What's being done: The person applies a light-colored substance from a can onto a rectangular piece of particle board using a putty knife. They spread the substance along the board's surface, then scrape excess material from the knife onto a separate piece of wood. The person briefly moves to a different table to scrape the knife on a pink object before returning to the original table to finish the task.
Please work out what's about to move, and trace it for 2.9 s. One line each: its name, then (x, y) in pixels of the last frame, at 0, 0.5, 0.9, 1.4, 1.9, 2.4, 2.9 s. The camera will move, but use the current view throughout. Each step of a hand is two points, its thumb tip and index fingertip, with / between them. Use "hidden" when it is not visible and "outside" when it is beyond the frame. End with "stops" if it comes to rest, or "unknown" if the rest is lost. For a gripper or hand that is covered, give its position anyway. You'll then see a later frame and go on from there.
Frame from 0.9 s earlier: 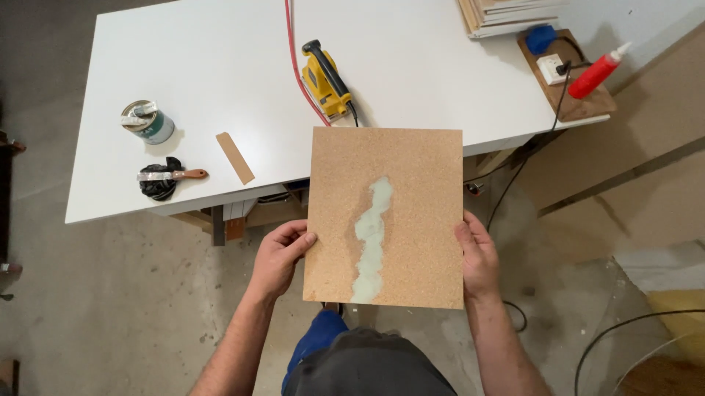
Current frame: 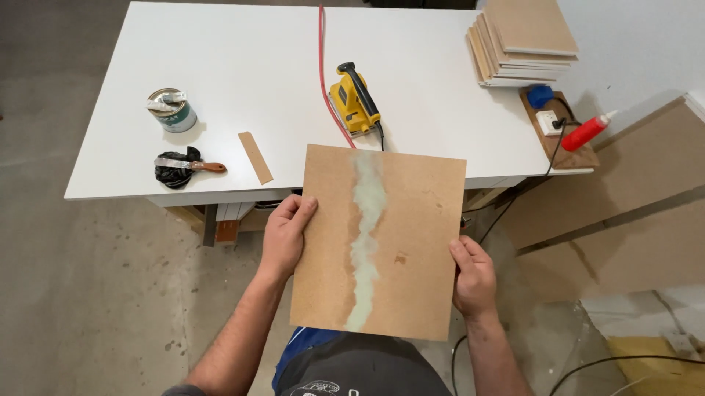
square particle board with pale green filler streak: (379, 241) (368, 238) (358, 235) (358, 220) (409, 241) (533, 304) (624, 340)
left hand: (312, 200)/(314, 215) (298, 196)/(298, 215) (295, 194)/(298, 206) (306, 187)/(309, 200) (379, 207)/(373, 215) (499, 269)/(485, 272) (600, 311)/(581, 304)
right hand: (454, 239)/(444, 252) (451, 242)/(437, 247) (441, 233)/(427, 239) (383, 224)/(433, 214) (469, 287)/(466, 279) outside outside

